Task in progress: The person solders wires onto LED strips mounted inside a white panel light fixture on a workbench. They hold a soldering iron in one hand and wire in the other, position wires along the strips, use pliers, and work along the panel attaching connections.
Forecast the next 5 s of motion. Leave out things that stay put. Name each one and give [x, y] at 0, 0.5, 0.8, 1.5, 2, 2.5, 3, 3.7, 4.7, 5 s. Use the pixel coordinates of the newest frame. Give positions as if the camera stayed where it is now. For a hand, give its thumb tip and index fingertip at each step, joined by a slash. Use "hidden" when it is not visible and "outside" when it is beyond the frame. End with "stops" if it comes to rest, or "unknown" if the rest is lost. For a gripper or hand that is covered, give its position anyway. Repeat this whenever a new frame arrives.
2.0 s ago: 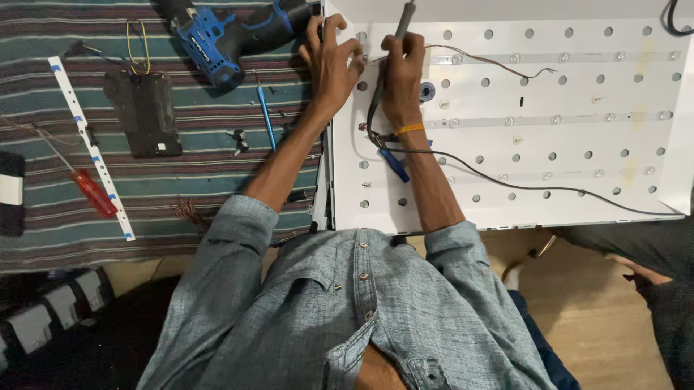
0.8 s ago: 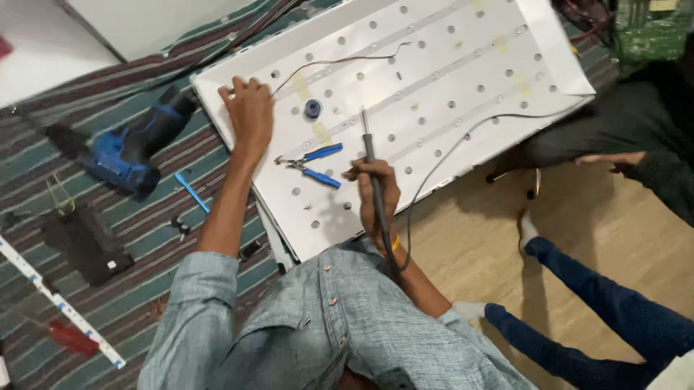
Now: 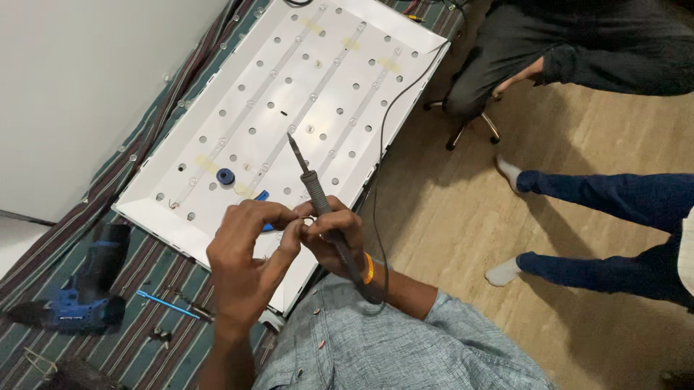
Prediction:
grey soldering iron: [322, 206] [343, 197] [351, 185] [376, 158] [370, 162] [373, 178] [364, 190] [359, 197] [345, 202] [359, 194]
thin red and black wire: [305, 221] [311, 211] [317, 198] [336, 170] [330, 177] [331, 221] [321, 247] [324, 242] [297, 264] [310, 246]
left hand: [298, 225]/[289, 217] [308, 212]/[306, 206] [311, 194]/[312, 189] [333, 165]/[333, 156] [329, 173]/[328, 165] [333, 198]/[331, 190] [330, 218]/[329, 211] [330, 225]/[331, 216] [309, 211]/[312, 216] [305, 207]/[322, 209]
right hand: [292, 231]/[315, 224] [315, 212]/[331, 209] [325, 197]/[339, 192] [344, 174]/[364, 167] [340, 180]/[360, 172] [341, 199]/[362, 194] [338, 214]/[358, 207] [339, 221]/[354, 223] [325, 223]/[343, 225] [335, 214]/[356, 212]

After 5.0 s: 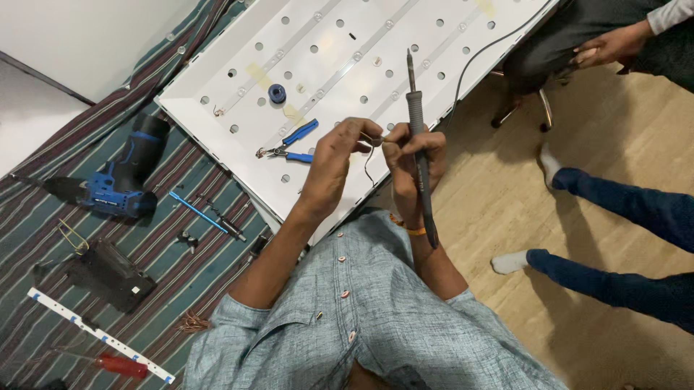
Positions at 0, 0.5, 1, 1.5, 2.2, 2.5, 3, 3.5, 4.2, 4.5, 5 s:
grey soldering iron: [418, 130] [410, 138] [394, 173] [390, 173] [392, 172] [414, 155] [406, 142] [497, 152] [419, 174] stops
thin red and black wire: [368, 163] [348, 193] [347, 187] [345, 187] [347, 188] [348, 190] [380, 146] [345, 192] [358, 193] stops
left hand: [357, 131]/[373, 138] [365, 150]/[365, 144] [362, 130]/[356, 139] [361, 129]/[358, 136] [364, 129]/[359, 137] [367, 136]/[360, 141] [382, 153]/[373, 155] [362, 131]/[367, 119] [380, 132]/[380, 128] stops
right hand: [386, 146]/[410, 148] [387, 148]/[400, 143] [385, 174]/[402, 167] [379, 171]/[394, 162] [381, 171]/[397, 161] [394, 156]/[404, 151] [386, 146]/[400, 145] [485, 157]/[498, 149] [409, 173]/[423, 159] [408, 173]/[419, 160] [404, 172]/[416, 160]

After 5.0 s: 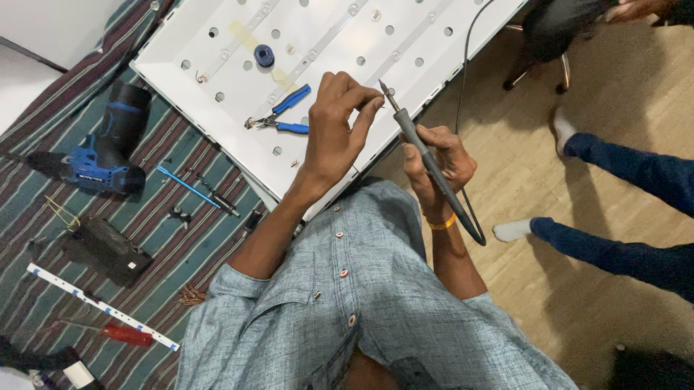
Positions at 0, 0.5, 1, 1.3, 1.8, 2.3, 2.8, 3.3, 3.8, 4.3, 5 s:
grey soldering iron: [419, 146] [430, 113] [412, 120] [514, 101] [542, 130] [458, 85] [475, 90] [481, 92] [477, 90] [473, 90] [483, 92]
thin red and black wire: [356, 168] [392, 116] [392, 132] [352, 165] [345, 169] [322, 148] [291, 104] [331, 133] [295, 78] [245, 108] [357, 108]
left hand: [380, 101]/[378, 98] [388, 124]/[385, 120] [391, 131]/[383, 132] [361, 132]/[354, 135] [356, 120]/[354, 126] [237, 73]/[249, 72] [186, 75]/[194, 73] [304, 93]/[305, 85] [206, 28]/[214, 25] [190, 65]/[188, 61] [292, 31]/[303, 33]
right hand: [408, 146]/[421, 131] [409, 116]/[419, 117] [393, 125]/[402, 126] [494, 104]/[509, 100] [527, 120]/[542, 114] [445, 70]/[453, 64] [463, 74]/[471, 66] [472, 73]/[479, 67] [471, 71]/[478, 65] [465, 75]/[471, 67] [478, 76]/[485, 70]

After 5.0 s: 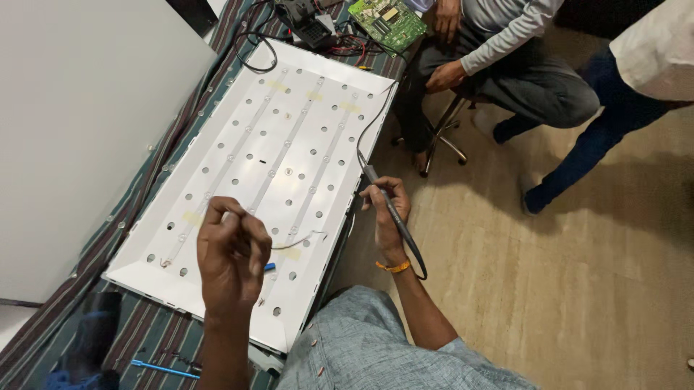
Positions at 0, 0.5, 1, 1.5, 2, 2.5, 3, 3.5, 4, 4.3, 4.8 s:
grey soldering iron: [383, 196] [377, 195] [381, 200] [374, 199] [359, 209] [354, 210] [351, 209] [352, 209] [353, 211] [350, 212] [344, 212]
thin red and black wire: [288, 245] [327, 274] [316, 277] [308, 315] [309, 323] stops
left hand: [228, 217]/[236, 215] [319, 244]/[324, 248] [324, 242]/[327, 245] [312, 255]/[313, 256] [309, 263]/[311, 264] [310, 268]/[312, 268] [309, 269]/[310, 269] [308, 268]/[310, 269] [308, 269]/[310, 269] [306, 269]/[308, 270] [302, 269]/[303, 271]
right hand: [373, 188]/[376, 183] [367, 185]/[368, 180] [370, 191]/[372, 186] [362, 191]/[364, 185] [347, 201]/[348, 197] [341, 203]/[342, 198] [338, 203]/[338, 199] [339, 204]/[340, 200] [339, 205]/[340, 202] [337, 207]/[338, 202] [330, 208]/[330, 203]

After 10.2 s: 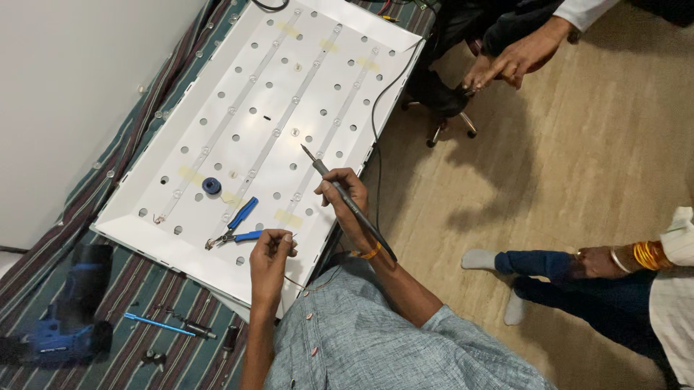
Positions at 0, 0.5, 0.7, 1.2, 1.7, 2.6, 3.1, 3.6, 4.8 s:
grey soldering iron: [338, 190] [339, 189] [340, 189] [339, 187] [343, 184] hidden hidden hidden outside
thin red and black wire: [295, 284] [296, 283] [295, 282] [296, 281] [300, 282] [324, 247] [330, 265] [328, 263] [324, 253]
left hand: [289, 236]/[291, 237] [289, 236]/[292, 236] [290, 236]/[292, 237] [290, 234]/[292, 236] [293, 231]/[294, 233] [303, 181]/[301, 180] [309, 201]/[305, 198] [307, 202]/[302, 198] [302, 191]/[299, 189]

